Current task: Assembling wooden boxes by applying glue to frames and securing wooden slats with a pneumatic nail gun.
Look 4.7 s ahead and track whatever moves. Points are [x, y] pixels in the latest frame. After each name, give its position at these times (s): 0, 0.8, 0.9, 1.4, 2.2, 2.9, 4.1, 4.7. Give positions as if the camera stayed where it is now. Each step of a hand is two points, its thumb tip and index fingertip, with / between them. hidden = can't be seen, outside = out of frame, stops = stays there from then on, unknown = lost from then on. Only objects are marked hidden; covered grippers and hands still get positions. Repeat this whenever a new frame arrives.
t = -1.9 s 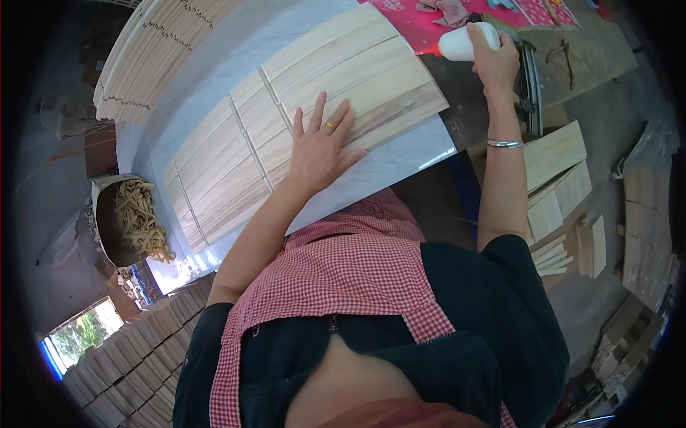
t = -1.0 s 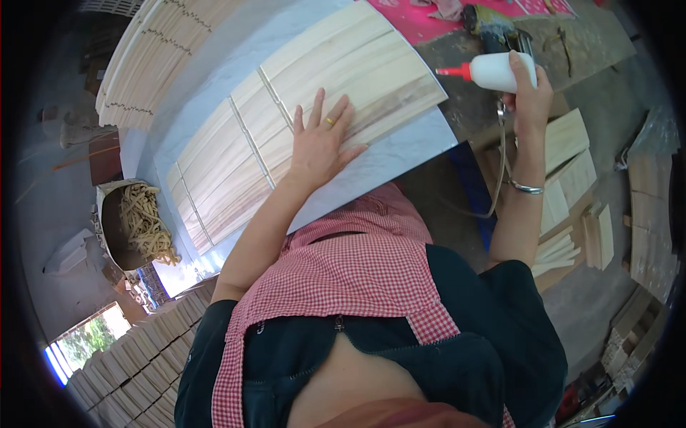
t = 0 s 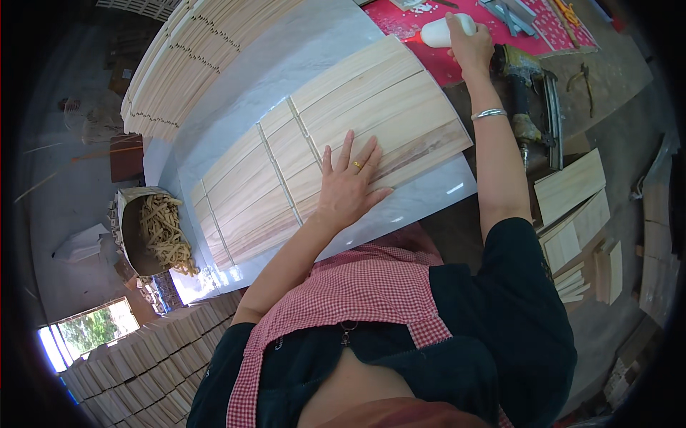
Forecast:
white glue bottle with red nozzle: [443, 32] [482, 72] [487, 80] [519, 124] [416, 8] [421, 20] stops
grooved wooden strip that folds into a frame: [382, 179] [382, 179] [382, 179] [382, 179] [382, 179] [309, 203] [275, 198] [252, 179]
right hand: [450, 15]/[466, 26] [487, 52]/[497, 62] [493, 60]/[502, 71] [527, 104]/[531, 110] [424, 12]/[431, 7] [410, 128]/[400, 103] [390, 126]/[376, 113] [349, 113]/[352, 105]

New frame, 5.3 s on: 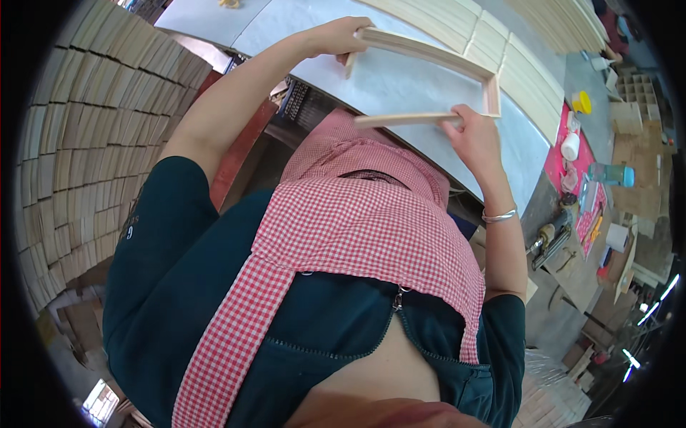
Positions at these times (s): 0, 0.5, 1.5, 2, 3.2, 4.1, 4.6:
grooved wooden strip that folds into a frame: [427, 81] [422, 87] [415, 80] [416, 80] [414, 80] [426, 92] [421, 94]
tan rubber band: hidden hidden hidden hidden [399, 21] [412, 79] [422, 117]
left hand: [357, 46]/[371, 36] [376, 59]/[381, 41] [363, 94]/[379, 47] [368, 98]/[383, 50] [358, 92]/[373, 43] [358, 91]/[374, 42] [346, 89]/[367, 41]

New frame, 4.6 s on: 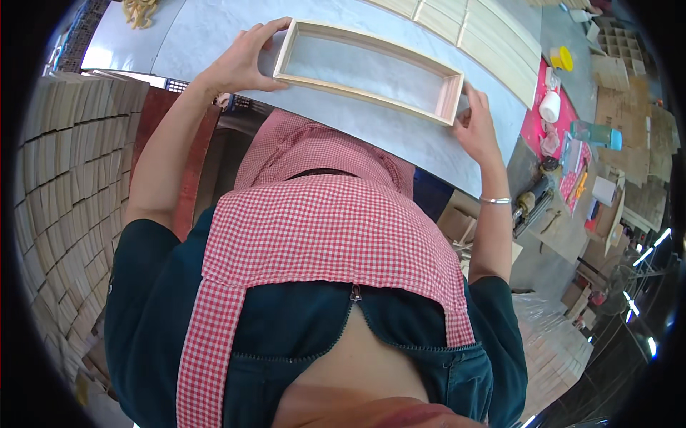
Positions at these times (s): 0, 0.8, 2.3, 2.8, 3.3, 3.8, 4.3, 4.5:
white glue bottle with red nozzle: [551, 105] [551, 105] [551, 105] [555, 107] [506, 96] [383, 88] [387, 63] [393, 49]
grooved wooden strip that folds into a frame: [370, 72] [375, 72] [391, 78] [392, 77] [392, 73] stops
left hand: [283, 82]/[298, 21] [287, 60]/[287, 62] [292, 22]/[300, 38] [261, 51]/[266, 73] [315, 80]/[308, 55] [318, 79]/[314, 53] stops
right hand: [460, 122]/[468, 90] [449, 120]/[460, 95] [478, 103]/[479, 102] [547, 103]/[555, 121] [518, 110]/[520, 106] [383, 103]/[414, 73] [379, 80]/[417, 49] [382, 64]/[422, 36]

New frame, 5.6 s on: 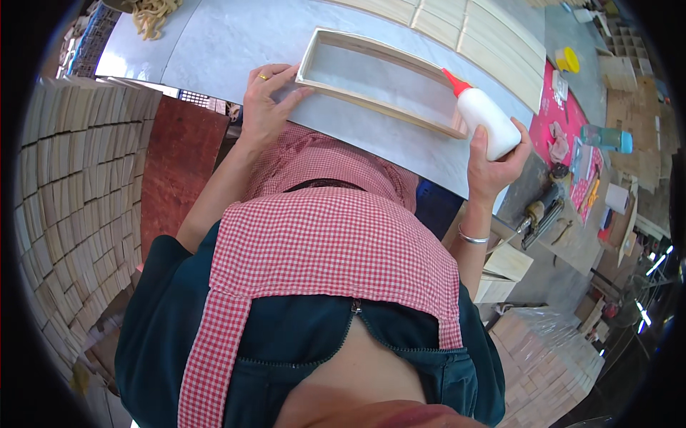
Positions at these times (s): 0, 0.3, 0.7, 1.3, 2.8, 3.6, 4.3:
white glue bottle with red nozzle: [486, 120] [505, 138] [508, 149] [474, 172] [481, 180] [549, 148] hidden
grooved wooden strip that folds into a frame: [383, 81] [386, 81] [388, 81] [387, 79] [386, 81] [378, 84] [358, 72]
left hand: [306, 91]/[303, 67] [305, 91]/[300, 66] [305, 90]/[298, 66] [307, 88]/[299, 65] [305, 89]/[298, 66] [283, 96]/[281, 76] [268, 71]/[260, 68]
right hand: [477, 128]/[512, 120] [496, 143]/[529, 140] [501, 155]/[532, 153] [467, 184]/[498, 170] [475, 189]/[508, 180] [541, 154]/[554, 167] [539, 232]/[541, 240]

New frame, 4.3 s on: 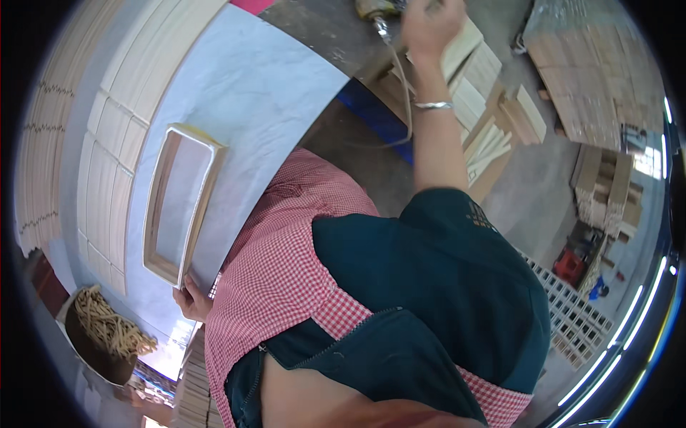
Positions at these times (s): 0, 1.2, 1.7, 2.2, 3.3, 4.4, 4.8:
grooved wooden strip that folds into a frame: [182, 204] [186, 245] [190, 229] [192, 227] [195, 222] stops
thin rectangular wooden panel: [475, 83] [173, 209] [168, 205] [171, 204] [176, 196] stops
left hand: [182, 276]/[181, 277] [182, 271]/[169, 269] [176, 272]/[167, 272] [178, 274]/[170, 274] [178, 280]/[172, 284] [180, 288]/[175, 292] [181, 291]/[176, 293]
right hand: [406, 1]/[421, 1] [229, 178]/[160, 174] [205, 157]/[145, 172] [204, 166]/[151, 173] [228, 139]/[236, 137] [186, 117]/[190, 119] [189, 121]/[193, 120]

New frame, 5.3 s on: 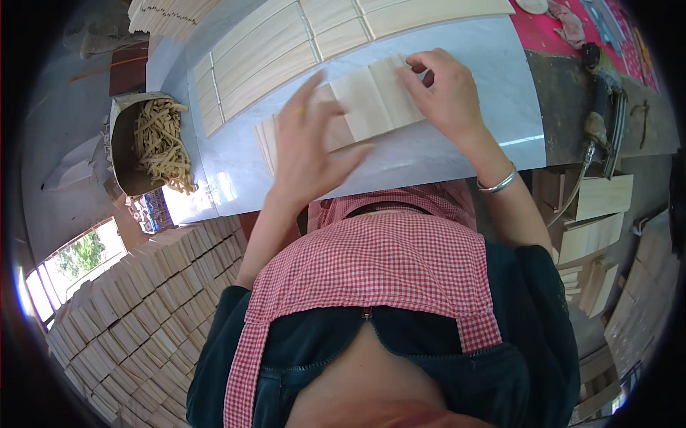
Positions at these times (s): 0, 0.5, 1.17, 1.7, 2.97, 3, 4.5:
grooved wooden strip that folds into a frame: [375, 137] [375, 137] [413, 129] [418, 126] hidden hidden hidden
yellow and black pneumatic nail gun: [605, 102] [605, 102] [605, 102] [605, 102] [607, 90] [606, 86] [486, 117]
left hand: [354, 145]/[336, 115] [399, 130]/[381, 106] [404, 124]/[382, 101] [404, 125]/[381, 103] [411, 121]/[390, 100] [411, 120]/[390, 100] [416, 114]/[402, 80]
right hand: [407, 73]/[413, 70] [405, 76]/[407, 70] [432, 122]/[432, 117] [433, 121]/[434, 121] [593, 99]/[612, 103] [594, 97]/[613, 102] [473, 146]/[487, 141]

